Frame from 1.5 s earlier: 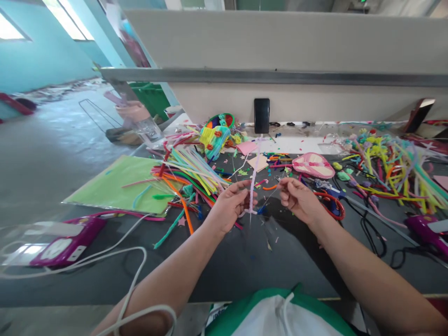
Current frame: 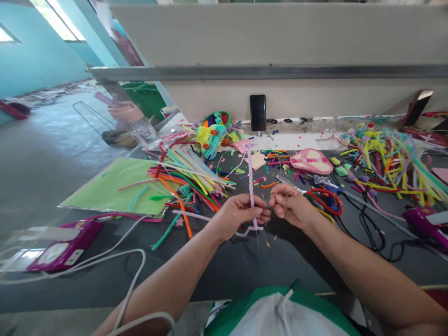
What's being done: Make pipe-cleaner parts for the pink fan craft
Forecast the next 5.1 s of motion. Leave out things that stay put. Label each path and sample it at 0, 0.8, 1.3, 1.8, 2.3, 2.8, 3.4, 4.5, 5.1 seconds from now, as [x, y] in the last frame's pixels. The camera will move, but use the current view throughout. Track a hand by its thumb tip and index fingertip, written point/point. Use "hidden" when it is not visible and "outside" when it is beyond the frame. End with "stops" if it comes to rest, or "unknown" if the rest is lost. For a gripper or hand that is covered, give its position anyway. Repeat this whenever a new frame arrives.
pale pink pipe-cleaner piece: [252, 196] [260, 200] [260, 200] [263, 196] [262, 198] [261, 199] [262, 199] [263, 180] [266, 187]
thin metal wire: [269, 205] [275, 213] hidden hidden hidden hidden [275, 204] hidden [253, 196]
left hand: [264, 211]/[265, 206] [266, 212]/[267, 207] [258, 205]/[259, 198] [266, 214]/[269, 214] [264, 213]/[266, 215] [260, 214]/[262, 216] [256, 204]/[255, 192] [243, 193]/[238, 176] [252, 195]/[250, 192]
right hand: [277, 197]/[273, 193] [284, 203]/[278, 189] [276, 207]/[277, 209] [274, 207]/[277, 211] [274, 209]/[277, 214] [275, 208]/[277, 212] [288, 194]/[289, 198] [266, 188]/[256, 173] [269, 194]/[257, 185]

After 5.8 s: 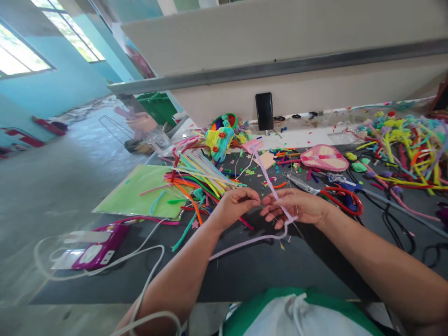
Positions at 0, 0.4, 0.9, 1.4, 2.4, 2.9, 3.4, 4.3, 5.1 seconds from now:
pale pink pipe-cleaner piece: [275, 195] [274, 196] [275, 198] [273, 199] [270, 204] [270, 204] [271, 200] [258, 195] [246, 199]
thin metal wire: [262, 205] [261, 204] [261, 204] [261, 204] [260, 203] [262, 203] [264, 197] [268, 185] [269, 195]
left hand: [259, 203]/[258, 202] [256, 201]/[254, 199] [248, 204]/[258, 199] [246, 203]/[258, 200] [250, 202]/[256, 199] [250, 202]/[257, 196] [265, 201]/[268, 199] [259, 203]/[262, 190] [259, 196]/[263, 192]
right hand: [276, 205]/[265, 203] [274, 213]/[265, 208] [272, 213]/[266, 208] [273, 217]/[266, 213] [271, 225]/[264, 222] [269, 224]/[263, 220] [265, 214]/[262, 212] [266, 205]/[263, 208] [260, 214]/[262, 224]

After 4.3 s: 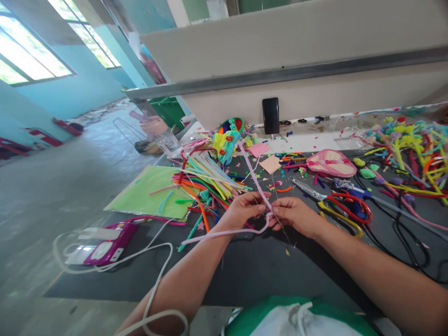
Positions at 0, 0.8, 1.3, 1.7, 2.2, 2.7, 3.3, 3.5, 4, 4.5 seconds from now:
pale pink pipe-cleaner piece: [265, 199] [253, 202] [262, 207] [263, 211] [265, 212] [260, 205] [258, 199] [266, 196] [267, 201] [276, 192]
thin metal wire: [275, 189] [276, 199] [276, 205] [278, 209] [278, 207] hidden hidden hidden hidden hidden
left hand: [266, 207]/[268, 194] [265, 199]/[269, 196] [277, 215]/[279, 214] [277, 219]/[280, 218] [280, 221]/[282, 221] [272, 210]/[276, 210] [268, 207]/[273, 197] [261, 199]/[266, 194] [262, 198]/[262, 198] [257, 192]/[264, 192]
right hand: [272, 209]/[270, 212] [266, 218]/[268, 228] [286, 202]/[276, 199] [287, 200]/[280, 205] [288, 202]/[282, 208] [289, 198]/[282, 196] [262, 219]/[260, 223] [268, 211]/[265, 215] [265, 215]/[264, 220] [275, 204]/[269, 205]

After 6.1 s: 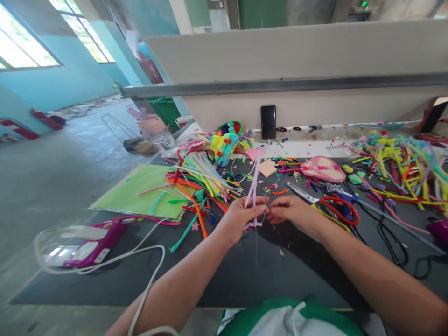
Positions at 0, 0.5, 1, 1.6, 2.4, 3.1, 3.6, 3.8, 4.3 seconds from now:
pale pink pipe-cleaner piece: [254, 198] [259, 202] [260, 204] [262, 204] [263, 205] [259, 205] [260, 205] [270, 208] [278, 197]
thin metal wire: hidden [273, 202] [274, 206] [278, 211] [283, 207] [286, 201] [289, 196] [289, 195] hidden
left hand: [267, 207]/[267, 200] [275, 214]/[272, 214] [275, 215]/[272, 217] [277, 221]/[275, 223] [276, 221]/[273, 223] [274, 217]/[274, 215] [276, 219]/[275, 217] [275, 221]/[275, 209] [256, 187]/[259, 181]
right hand: [268, 213]/[266, 214] [277, 196]/[275, 196] [277, 200]/[277, 202] [278, 203]/[278, 207] [298, 178]/[290, 181] [275, 202]/[259, 199] [270, 210]/[257, 200] [271, 205]/[264, 198] [280, 195]/[277, 196]

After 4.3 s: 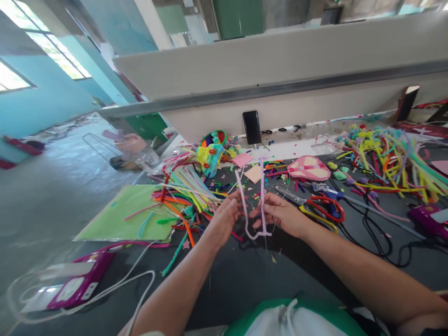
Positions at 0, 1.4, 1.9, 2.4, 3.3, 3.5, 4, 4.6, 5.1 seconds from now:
pale pink pipe-cleaner piece: [262, 207] [257, 186] [254, 190] [254, 192] [254, 196] [253, 197] [252, 201] [254, 194] [250, 196]
left hand: [239, 200]/[244, 192] [186, 174]/[196, 173] [179, 178]/[198, 168] [241, 193]/[240, 192] [242, 194]/[241, 196] [242, 195]/[240, 198] [241, 202]/[240, 207] [242, 198]/[244, 190] [240, 192]/[240, 189]
right hand: [263, 206]/[262, 206] [250, 192]/[250, 191] [247, 197]/[247, 197] [245, 200]/[246, 199] [243, 204]/[247, 205] [244, 207]/[247, 207] [242, 213]/[246, 213] [247, 202]/[247, 198] [247, 206]/[244, 198]

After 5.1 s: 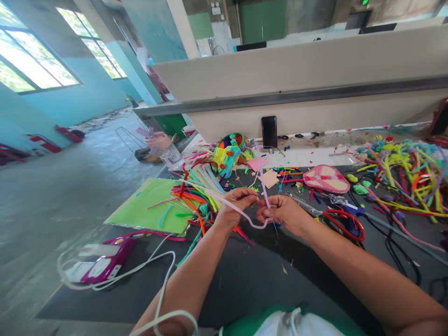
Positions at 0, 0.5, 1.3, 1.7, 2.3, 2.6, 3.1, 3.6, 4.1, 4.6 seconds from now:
pale pink pipe-cleaner piece: [267, 203] [269, 201] [276, 189] [279, 190] [263, 188] [268, 189] [266, 193] stops
left hand: [257, 197]/[257, 195] [255, 194]/[256, 191] [254, 196]/[257, 186] [278, 210]/[277, 197] [268, 199]/[268, 197] [271, 201]/[271, 199] [273, 204]/[271, 202] [274, 204]/[273, 203] [276, 207]/[273, 206] [272, 203]/[271, 203]
right hand: [264, 213]/[260, 204] [264, 210]/[261, 200] [275, 194]/[273, 189] [279, 190]/[278, 187] [287, 181]/[283, 180] [280, 189]/[278, 190] [282, 186]/[280, 188] [286, 183]/[284, 188] [287, 183]/[288, 191] [281, 188]/[280, 186]

